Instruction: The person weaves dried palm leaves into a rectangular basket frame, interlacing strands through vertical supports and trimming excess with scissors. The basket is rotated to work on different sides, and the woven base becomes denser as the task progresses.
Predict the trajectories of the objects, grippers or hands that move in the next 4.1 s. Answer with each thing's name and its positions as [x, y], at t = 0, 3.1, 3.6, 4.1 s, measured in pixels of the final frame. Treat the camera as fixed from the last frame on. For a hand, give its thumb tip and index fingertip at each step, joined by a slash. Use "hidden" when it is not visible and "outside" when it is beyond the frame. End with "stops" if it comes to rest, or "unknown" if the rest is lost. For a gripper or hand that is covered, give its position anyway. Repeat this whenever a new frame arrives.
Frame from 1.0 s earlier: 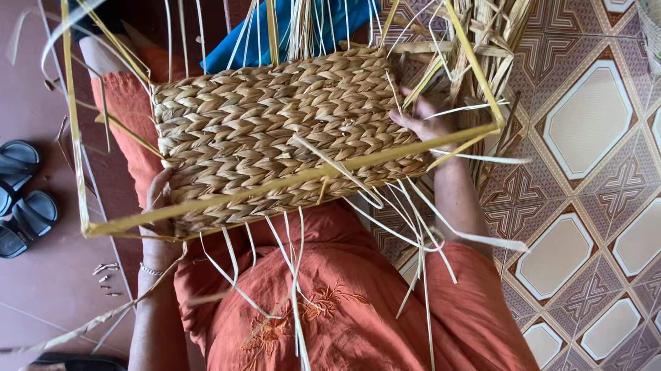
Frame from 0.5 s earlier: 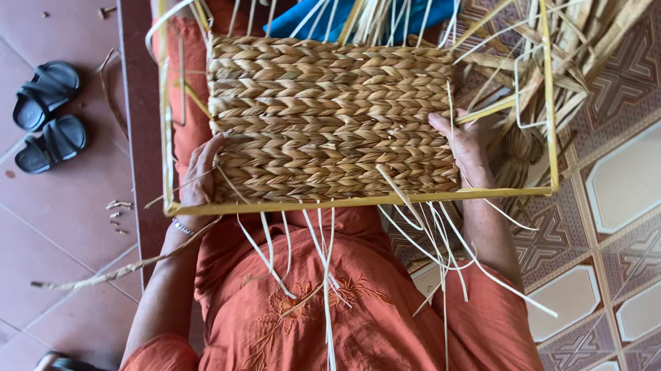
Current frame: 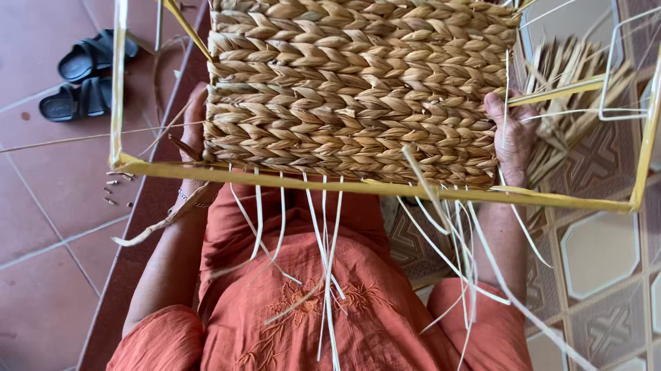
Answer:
rectangular basket frame with woven base: [356, 88] [133, 125] [125, 133] [130, 109]
long tan dried leaf strand: [165, 220] [99, 214] [119, 213] [103, 237]
left hand: [219, 115]/[194, 83] [132, 160]/[127, 162] [119, 159]/[93, 166] [104, 165]/[79, 161]

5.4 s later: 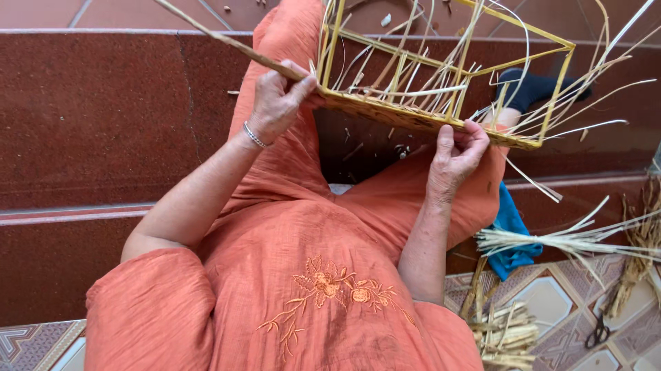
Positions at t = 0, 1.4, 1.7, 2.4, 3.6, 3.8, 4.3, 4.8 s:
rectangular basket frame with woven base: [429, 88] [440, 111] [439, 116] [438, 119] [437, 111] [439, 110] [439, 110] [442, 101]
long tan dried leaf strand: [232, 43] hidden [305, 73] [313, 126] [337, 116] [343, 115] [339, 115] [331, 153]
right hand: [446, 126]/[468, 121] [337, 134]/[335, 138] [337, 135]/[333, 140] [333, 135]/[331, 140] [330, 139]/[334, 140] [332, 140]/[340, 139] [335, 140]/[339, 143] [334, 182]/[332, 178]

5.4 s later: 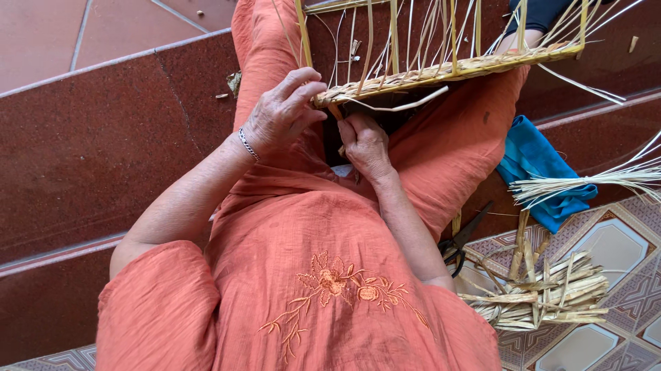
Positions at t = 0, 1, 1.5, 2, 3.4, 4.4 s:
long tan dried leaf strand: [339, 118] [389, 160] [334, 149] [339, 100] [339, 105] [348, 111]
left hand: [321, 113]/[320, 94] [298, 100]/[308, 79] [326, 120]/[336, 106] [339, 93]/[340, 83] [328, 71]/[339, 72] [338, 89]/[332, 87]
right hand: [341, 121]/[344, 122] [408, 184]/[399, 165] [349, 153]/[340, 159] [344, 104]/[351, 107] [354, 124]/[358, 125] [349, 116]/[359, 118]

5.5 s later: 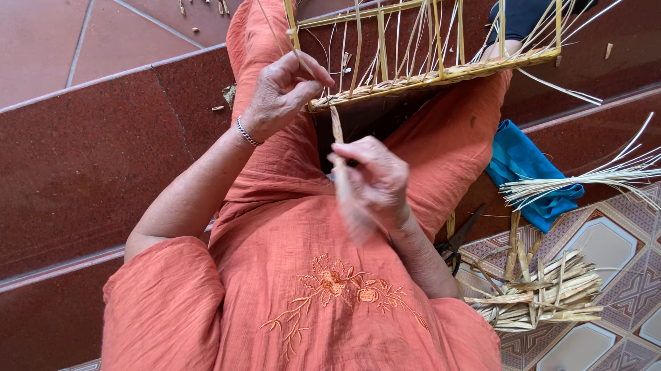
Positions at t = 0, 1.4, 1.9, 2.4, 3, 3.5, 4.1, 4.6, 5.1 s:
rectangular basket frame with woven base: [429, 54] [427, 57] [432, 71] [425, 66] [426, 66] [427, 65] stops
long tan dried leaf strand: [339, 149] [349, 111] [316, 111] [312, 124] [337, 111] [349, 117] [354, 126] [374, 133] [343, 104]
left hand: [317, 87]/[322, 84] [338, 104]/[336, 94] [324, 113]/[329, 100] [313, 114]/[325, 106] [322, 119]/[344, 95] [329, 116]/[332, 107] [328, 115]/[325, 108] [316, 93]/[328, 79] [339, 86]/[340, 78]
right hand: [343, 164]/[342, 151] [336, 115]/[349, 118] [328, 119]/[345, 115] [328, 144]/[332, 128] [336, 122]/[337, 116] [357, 121]/[364, 125] [368, 128]/[368, 135] [391, 123]/[383, 133] [372, 108]/[354, 111]

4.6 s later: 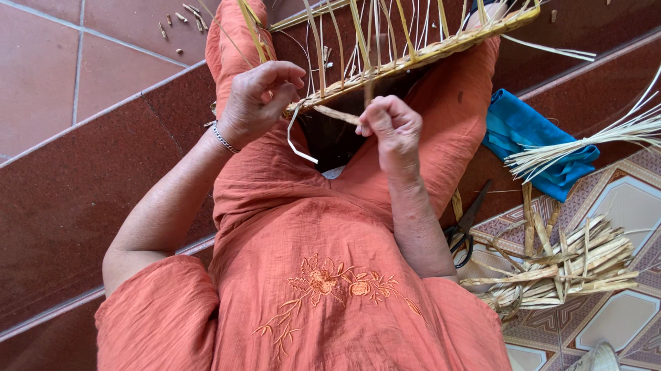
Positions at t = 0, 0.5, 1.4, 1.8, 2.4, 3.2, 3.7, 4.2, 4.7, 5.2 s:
rectangular basket frame with woven base: [401, 39] [400, 40] [391, 51] [390, 50] [393, 49] [391, 51] [392, 49] [393, 49] [393, 48] [396, 42]
long tan dried leaf strand: [356, 120] [321, 96] [313, 90] [317, 93] [314, 94] [346, 113] [356, 114] [333, 106] [332, 127] [343, 150]
left hand: [292, 89]/[301, 73] [313, 78]/[312, 70] [324, 96]/[329, 85] [325, 100]/[323, 94] [323, 104]/[328, 92] [313, 124]/[323, 110] [322, 108]/[325, 104] [325, 100]/[327, 99] [317, 87]/[318, 99] [307, 73]/[319, 64]
right hand: [371, 107]/[365, 118] [350, 95]/[334, 101] [331, 101]/[337, 104] [330, 99]/[336, 103] [330, 109]/[335, 113] [377, 117]/[382, 112] [380, 119]/[384, 118] [336, 109]/[346, 112] [330, 135]/[341, 143] [337, 145]/[343, 119]

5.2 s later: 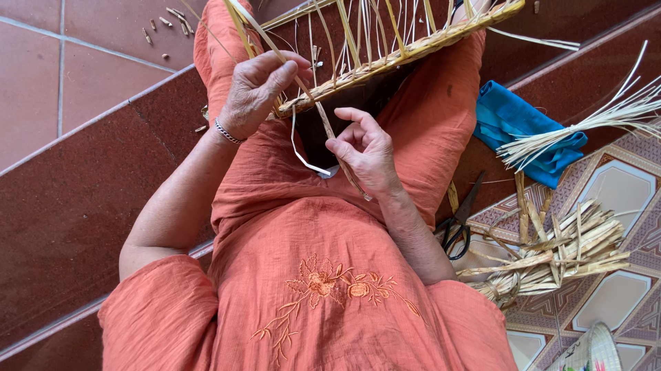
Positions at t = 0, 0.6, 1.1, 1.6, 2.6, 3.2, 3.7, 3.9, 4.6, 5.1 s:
long tan dried leaf strand: [336, 147] [332, 123] [336, 98] [322, 84] [316, 83] [316, 86] [333, 112] [330, 112] [318, 113] [331, 115]
left hand: [296, 70]/[308, 61] [292, 49]/[296, 71] [278, 66]/[295, 55] [320, 75]/[323, 66] [320, 91]/[322, 81] [322, 92]/[326, 83] [304, 105]/[325, 88] [302, 122]/[325, 84] [319, 107]/[313, 98] [316, 102]/[304, 95]
right hand: [329, 142]/[335, 115] [335, 133]/[333, 131] [344, 108]/[342, 119] [328, 77]/[324, 91] [321, 90]/[336, 94] [321, 102]/[328, 106] [346, 126]/[349, 120] [327, 122]/[332, 101] [313, 120]/[315, 125] [342, 119]/[342, 111]

